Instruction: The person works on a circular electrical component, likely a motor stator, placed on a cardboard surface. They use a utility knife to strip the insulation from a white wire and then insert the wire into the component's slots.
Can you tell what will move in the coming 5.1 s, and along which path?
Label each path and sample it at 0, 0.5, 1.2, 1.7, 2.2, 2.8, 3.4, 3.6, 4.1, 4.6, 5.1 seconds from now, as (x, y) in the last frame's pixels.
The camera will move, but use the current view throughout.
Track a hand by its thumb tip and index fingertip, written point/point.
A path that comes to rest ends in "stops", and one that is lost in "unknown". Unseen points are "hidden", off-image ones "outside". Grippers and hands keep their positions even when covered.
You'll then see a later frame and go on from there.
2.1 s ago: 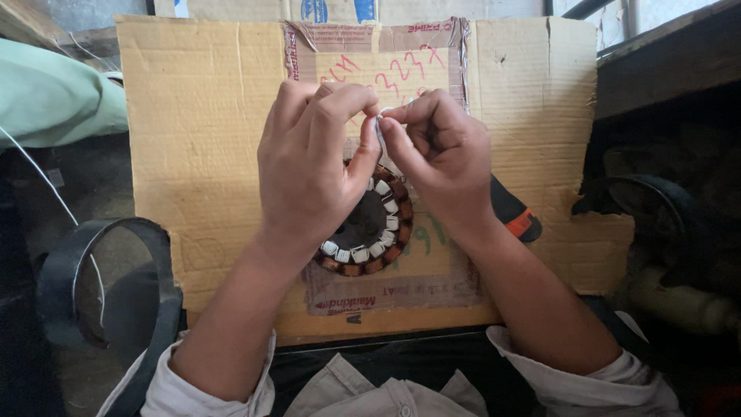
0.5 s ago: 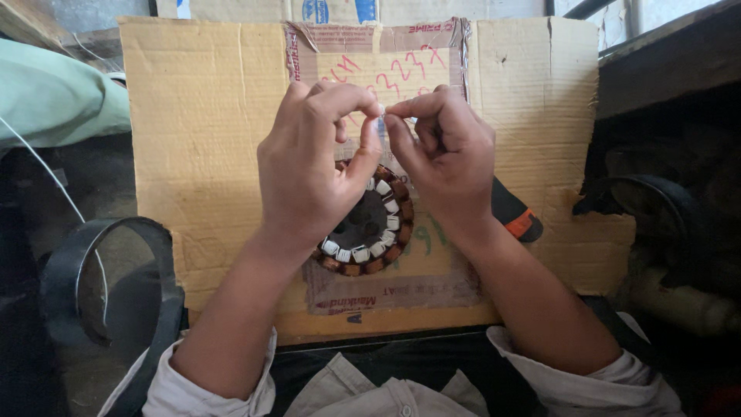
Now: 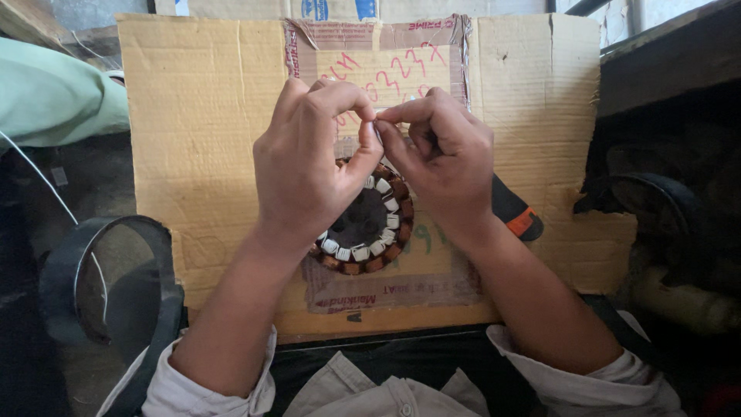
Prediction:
short white wire piece: (376, 118) (373, 123) (383, 113) (379, 97) (379, 100) (375, 102) (383, 96) (387, 98) (380, 103) (387, 97) (380, 97)
left hand: (371, 121)/(352, 104) (368, 125)/(334, 94) (374, 115)/(358, 104) (369, 104)/(362, 92) (373, 99)/(353, 85) (363, 94)/(341, 83) (368, 91)/(356, 87) (381, 99)/(375, 92) (370, 96)/(377, 88) (388, 118)/(382, 70) (363, 108)/(375, 55)
right hand: (378, 124)/(389, 118) (380, 129)/(390, 125) (388, 118)/(398, 115) (390, 112)/(399, 109) (392, 111)/(399, 108) (384, 116)/(394, 118) (392, 111)/(400, 114) (396, 112)/(400, 113) (399, 113)/(390, 113) (396, 111)/(392, 107) (395, 110)/(395, 105)

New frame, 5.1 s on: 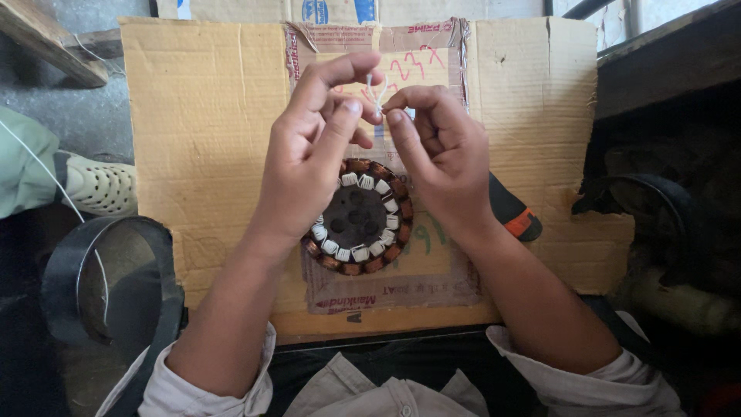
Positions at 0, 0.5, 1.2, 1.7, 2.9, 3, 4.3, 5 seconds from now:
short white wire piece: (377, 101) (365, 116) (370, 115) (369, 120) (359, 124) (360, 125) (371, 119) (368, 129)
left hand: (361, 111)/(373, 60) (372, 134)/(359, 70) (358, 123)/(331, 87) (358, 122)/(321, 82) (357, 124)/(319, 85) (356, 130)/(314, 78) (361, 136)/(304, 70) (362, 140)/(308, 75)
right hand: (393, 114)/(393, 108) (385, 116)/(388, 111) (389, 118)/(391, 110) (381, 123)/(383, 114) (377, 129)/(374, 120) (377, 128)/(375, 121) (391, 127)/(392, 121) (389, 129)/(384, 121)

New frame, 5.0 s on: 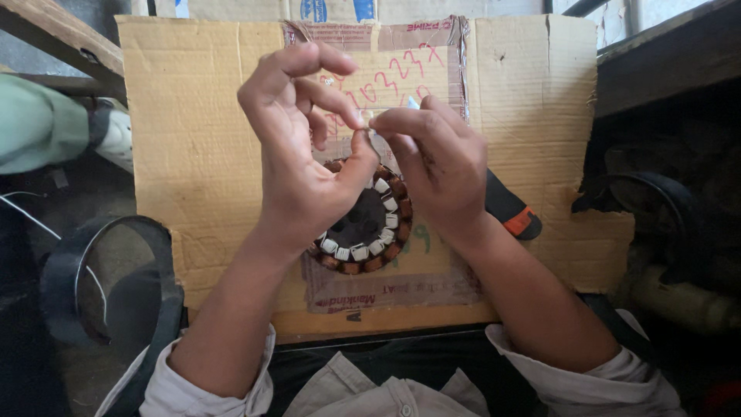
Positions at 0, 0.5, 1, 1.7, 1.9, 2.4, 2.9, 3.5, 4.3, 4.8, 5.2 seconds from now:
short white wire piece: (367, 125) (365, 135) (376, 136) (384, 136) (392, 151) (408, 158) (401, 177) (418, 149) (407, 155) stops
left hand: (361, 137)/(305, 69) (360, 140)/(312, 30) (343, 128)/(284, 45) (376, 150)/(302, 75) (381, 141)/(323, 68) (404, 146)/(404, 133) (403, 145)/(392, 128) (402, 149)/(386, 130) (401, 162)/(371, 138) (403, 167)/(373, 149) (399, 156)/(381, 144)
right hand: (389, 126)/(383, 117) (377, 135)/(377, 129) (392, 138)/(395, 128) (393, 136)/(402, 129) (401, 159)/(407, 147) (425, 164)/(436, 158) (418, 184)/(414, 173) (428, 169)/(433, 153) (415, 175)/(424, 156) stops

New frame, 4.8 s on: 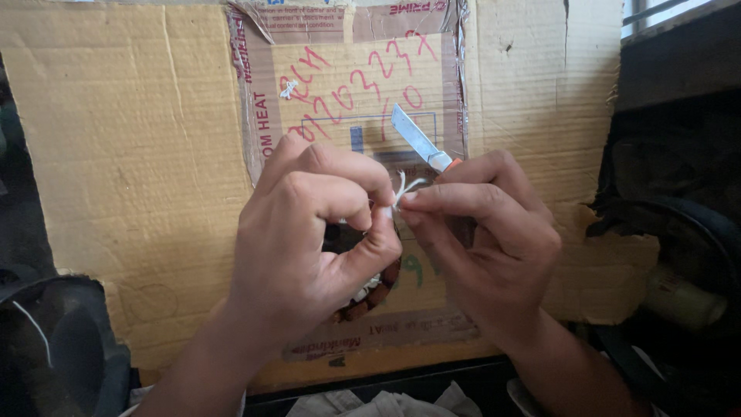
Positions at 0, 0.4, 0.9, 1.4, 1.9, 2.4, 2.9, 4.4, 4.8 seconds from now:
short white wire piece: (401, 192) (399, 187) (400, 197) (392, 196) (394, 193) (395, 196) (395, 215) (401, 183) (390, 193)
left hand: (394, 210)/(356, 207) (390, 198)/(366, 203) (389, 207)/(363, 203) (395, 226)/(367, 233) (383, 209)/(364, 220) (390, 215)/(365, 221) (393, 224)/(359, 225) (391, 205)/(350, 183) (387, 206)/(331, 192)
right hand: (404, 209)/(416, 195) (407, 205)/(417, 194) (410, 204)/(420, 194) (403, 207)/(413, 201) (414, 198)/(424, 190) (408, 198)/(416, 196) (404, 204)/(411, 199) (415, 185)/(425, 181) (403, 194)/(411, 188)

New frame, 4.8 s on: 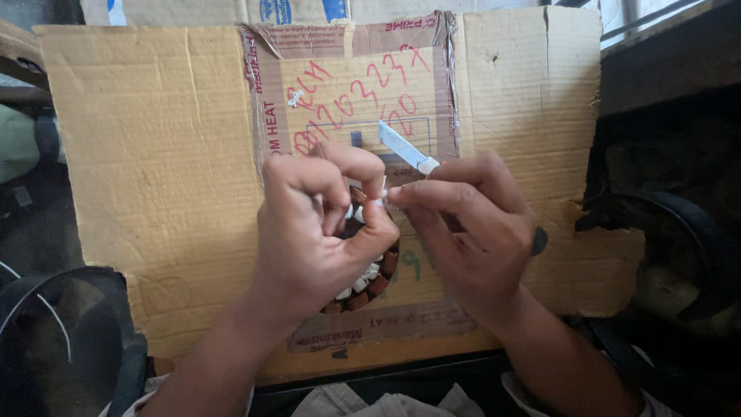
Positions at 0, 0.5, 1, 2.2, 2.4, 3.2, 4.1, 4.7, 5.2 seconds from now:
short white wire piece: (386, 192) (398, 189) (395, 188) (391, 192) (388, 194) (385, 197) (386, 193) (393, 185) (399, 177)
left hand: (384, 205)/(333, 190) (344, 170)/(308, 148) (391, 196)/(360, 177) (389, 196)/(356, 182) (390, 197)/(350, 192) (374, 191)/(346, 167) (388, 197)/(347, 187) (363, 172)/(334, 153) (388, 186)/(376, 169)
right hand: (398, 195)/(404, 188) (415, 186)/(418, 178) (406, 183)/(415, 177) (406, 185)/(412, 177) (403, 188)/(408, 183) (406, 195)/(407, 184) (398, 189)/(408, 180) (416, 183)/(420, 172) (417, 181)/(418, 170)

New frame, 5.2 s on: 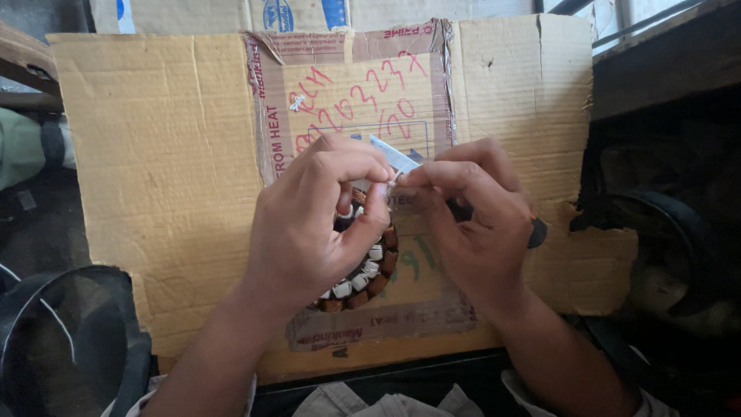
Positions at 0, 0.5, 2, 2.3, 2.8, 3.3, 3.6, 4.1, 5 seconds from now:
short white wire piece: (394, 180) (388, 180) (383, 175) (386, 168) (382, 171) (365, 168) (361, 165) (371, 173) (398, 201)
left hand: (383, 188)/(370, 171) (380, 190)/(361, 168) (363, 178)/(336, 154) (342, 153)/(338, 129) (366, 160)/(358, 156) (329, 138)/(329, 147) (317, 126)/(326, 139) (333, 141)/(344, 147) (393, 193)/(392, 187)
right hand: (412, 184)/(412, 173) (407, 186)/(409, 176) (406, 182)/(410, 173) (409, 177)/(416, 169) (404, 179)/(410, 170) (396, 194)/(406, 190) (401, 195)/(421, 208) (396, 188)/(415, 184) (386, 200)/(397, 188)

